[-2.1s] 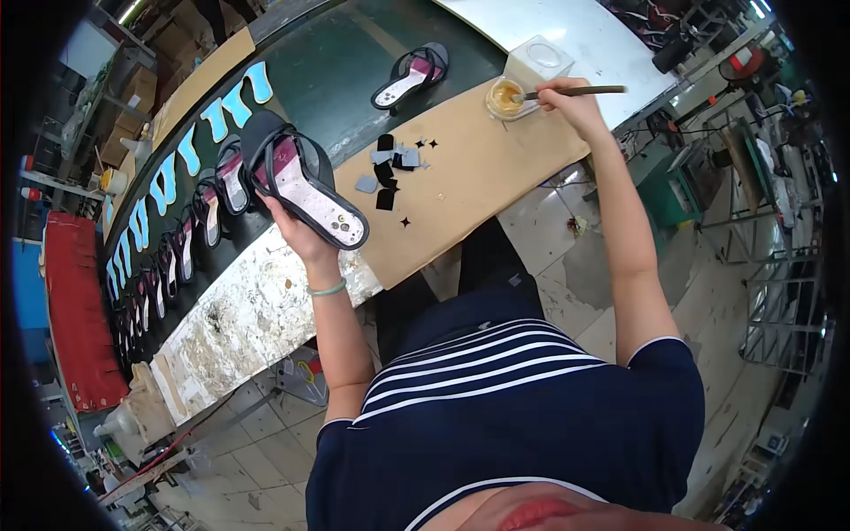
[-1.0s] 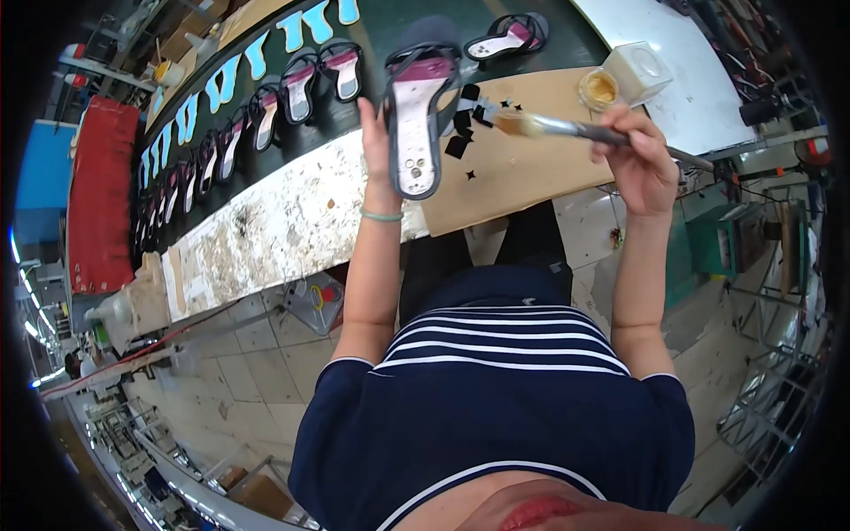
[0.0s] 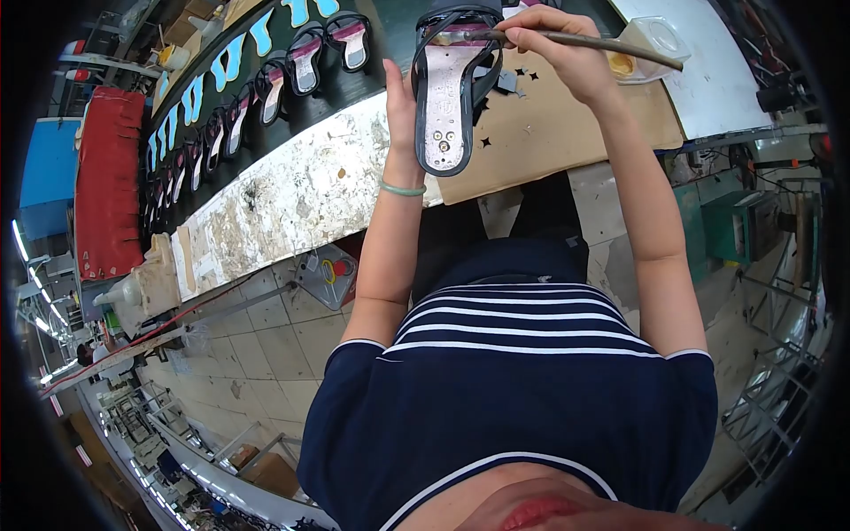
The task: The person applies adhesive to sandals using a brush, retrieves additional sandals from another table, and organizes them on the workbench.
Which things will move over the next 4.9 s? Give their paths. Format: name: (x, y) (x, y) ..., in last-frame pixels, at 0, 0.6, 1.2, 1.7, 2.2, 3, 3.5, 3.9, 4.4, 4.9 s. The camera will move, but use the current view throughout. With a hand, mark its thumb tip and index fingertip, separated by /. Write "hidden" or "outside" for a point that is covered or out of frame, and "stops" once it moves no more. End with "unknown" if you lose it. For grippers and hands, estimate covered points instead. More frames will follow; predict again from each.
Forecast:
black strappy sandal with pink and white footbed: (448, 82) (444, 85) (430, 76) (408, 65) (423, 68) (484, 108) (489, 151) (487, 164) (482, 164) (468, 161)
long-handled glue brush: (564, 38) (519, 20) (533, 34) (531, 82) (527, 66) (471, 56) (451, 65) (449, 64) (491, 66) (534, 83)
left hand: (384, 62)/(458, 57) (381, 64)/(448, 56) (366, 58)/(425, 42) (344, 59)/(397, 36) (358, 46)/(419, 30) (453, 66)/(479, 66) (476, 88)/(499, 94) (474, 112)/(491, 117) (473, 97)/(496, 113) (460, 75)/(483, 137)
right hand: (511, 32)/(502, 29) (508, 18)/(501, 17) (500, 40)/(493, 37) (490, 88)/(480, 82) (495, 88)/(485, 87) (448, 98)/(427, 95) (433, 109)/(408, 109) (435, 116)/(412, 119) (473, 115)/(448, 117) (509, 126)/(498, 121)

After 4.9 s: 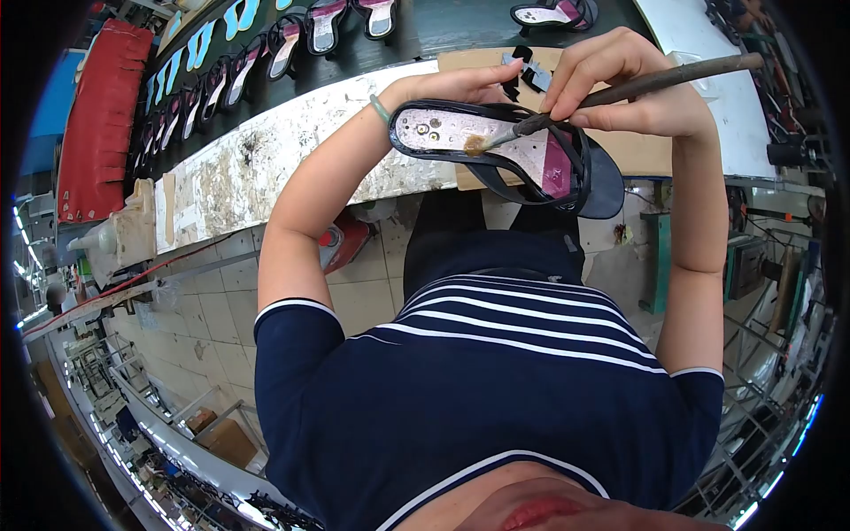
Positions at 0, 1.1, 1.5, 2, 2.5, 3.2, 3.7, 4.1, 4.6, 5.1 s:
black strappy sandal with pink and white footbed: (509, 150) (491, 140) (491, 138) (488, 137) (480, 125) (376, 45) (370, 70) (387, 70) (435, 33) (436, 33)
long-handled glue brush: (611, 94) (549, 68) (560, 71) (578, 86) (611, 105) (671, 102) (562, 54) (531, 18) (482, 129) (476, 148)
small gray square patch: hidden hidden hidden hidden hidden hidden hidden hidden (452, 70) (454, 93)
left hand: (520, 63)/(526, 130) (487, 53)/(505, 102) (486, 52)/(504, 115) (477, 51)/(496, 117) (460, 48)/(489, 106) (308, 38)/(372, 31) (316, 76)/(367, 62) (337, 75)/(385, 58) (374, 37)/(426, 18) (375, 38)/(426, 19)
right hand: (577, 127)/(568, 120) (503, 79)/(505, 83) (516, 82)/(523, 88) (539, 95)/(547, 97) (579, 96)/(582, 99) (651, 50)/(651, 77) (567, 85)/(570, 80) (538, 50)/(542, 42) (475, 91)/(479, 84) (478, 128)/(471, 115)

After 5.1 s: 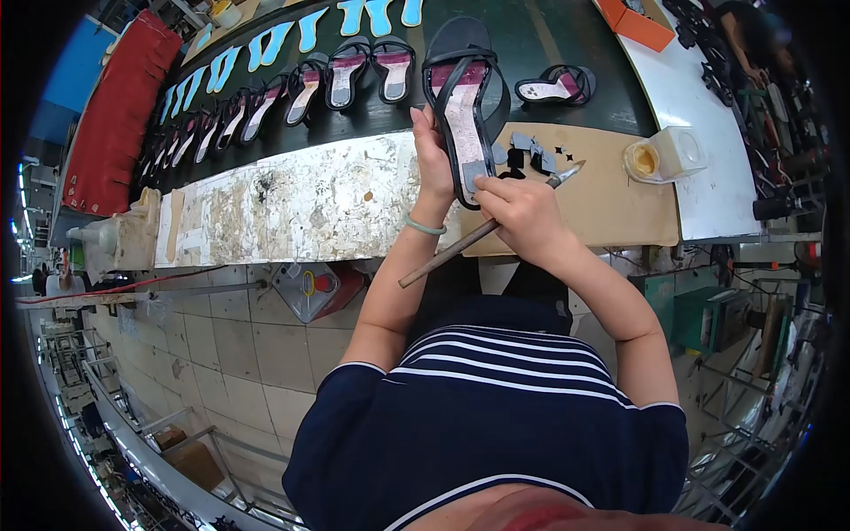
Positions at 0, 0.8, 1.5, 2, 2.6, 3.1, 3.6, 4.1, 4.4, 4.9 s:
black strappy sandal with pink and white footbed: (464, 113) (429, 80) (455, 91) (467, 114) (487, 50) (525, 52) stops
black strappy sandal with pink and white footbed: (555, 88) (555, 88) (555, 88) (555, 88) (555, 88) (555, 88) (552, 48) (475, 104) (513, 122) (526, 127)
long-handled glue brush: (489, 226) (525, 164) (548, 153) (663, 172) (711, 221) (701, 185) (706, 184) (661, 214) (662, 187) (596, 184)
small gray square patch: (474, 174) (468, 140) (479, 154) (471, 146) (466, 59) hidden hidden hidden hidden hidden
left hand: (409, 111)/(456, 97) (374, 99)/(424, 74) (398, 96)/(454, 81) (425, 97)/(469, 96) (474, 19)/(489, 38) (543, 62)/(532, 64) (546, 62)/(553, 55) (435, 91)/(487, 98) (481, 103)/(535, 127) (495, 109)/(544, 117)
right hand: (492, 207)/(487, 195) (471, 178)/(490, 137) (505, 182)/(504, 163) (649, 151)/(639, 153) (745, 226)/(714, 202) (679, 166)/(678, 162) (688, 167)/(684, 164) (674, 217)/(668, 210) (660, 179)/(647, 160) (578, 155)/(578, 138)

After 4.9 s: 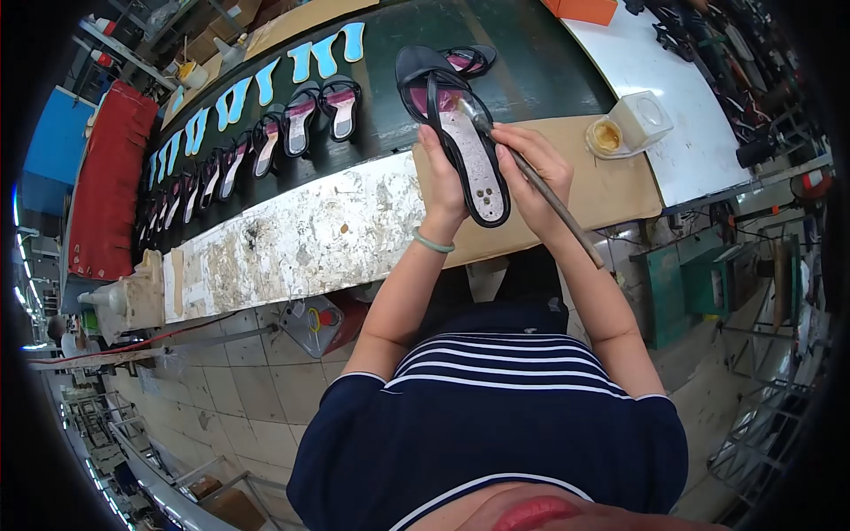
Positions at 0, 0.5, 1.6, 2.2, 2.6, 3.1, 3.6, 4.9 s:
black strappy sandal with pink and white footbed: (458, 135) (455, 132) (452, 133) (455, 133) (461, 137) (454, 133) (440, 129) (414, 119)
long-handled glue brush: (529, 174) (514, 162) (505, 155) (492, 154) (515, 127) (540, 136) (501, 158) (478, 185)
left hand: (421, 127)/(473, 121) (420, 128)/(469, 115) (416, 131)/(466, 117) (423, 127)/(467, 119) (426, 129)/(470, 116) (420, 130)/(475, 122) (408, 130)/(450, 110) (432, 148)/(402, 124)
right hand: (504, 150)/(500, 134) (495, 140)/(493, 123) (479, 138)/(477, 122) (465, 139)/(461, 120) (484, 121)/(475, 104) (507, 127)/(500, 115) (477, 136)/(479, 118) (460, 151)/(466, 143)

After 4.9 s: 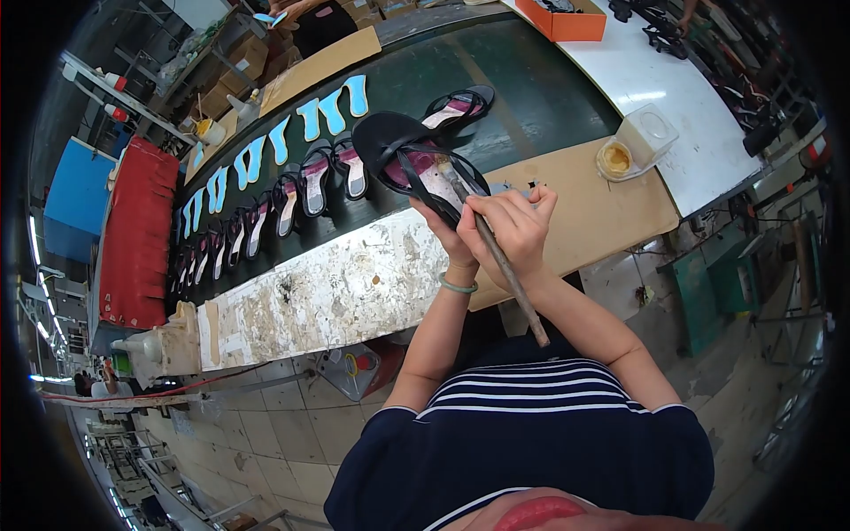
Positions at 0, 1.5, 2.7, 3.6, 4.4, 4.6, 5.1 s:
black strappy sandal with pink and white footbed: (428, 175) (450, 201) (439, 203) (415, 190) (421, 204) (422, 204) (448, 192)
long-handled glue brush: (491, 242) (524, 170) (502, 152) (534, 245) (684, 152) (663, 168) (637, 223)
left hand: (448, 204)/(417, 182) (403, 199)/(447, 175) (391, 205)/(434, 181) (373, 196)/(407, 172) (381, 201)/(413, 180) (380, 200)/(410, 178) (400, 191)/(435, 172)
right hand: (472, 212)/(477, 204) (488, 179)/(481, 170) (464, 172)/(459, 167) (490, 240)/(486, 235) (661, 144)/(654, 142) (650, 161)/(641, 161) (662, 222)/(646, 212)

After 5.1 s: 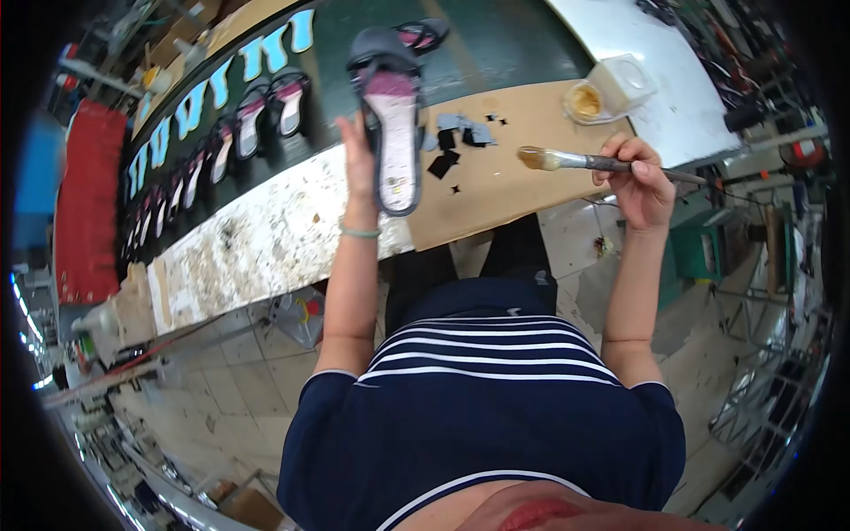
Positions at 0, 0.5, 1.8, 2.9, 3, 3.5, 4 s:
black strappy sandal with pink and white footbed: (392, 119) (412, 127) (401, 127) (466, 201) (468, 205) (465, 209) (455, 209)
long-handled glue brush: (611, 165) (535, 119) (495, 179) (457, 156) (458, 155) (484, 159) (522, 169)
left hand: (336, 119)/(378, 98) (347, 111)/(403, 83) (336, 104)/(398, 82) (459, 148)/(485, 149) (463, 155)/(487, 155) (461, 158)/(486, 155) (447, 127)/(478, 187)
right hand: (640, 168)/(622, 154) (514, 119)/(497, 112) (476, 184)/(463, 184) (436, 194)/(424, 197) (436, 194)/(424, 197) (462, 194)/(448, 199) (505, 196)/(489, 198)

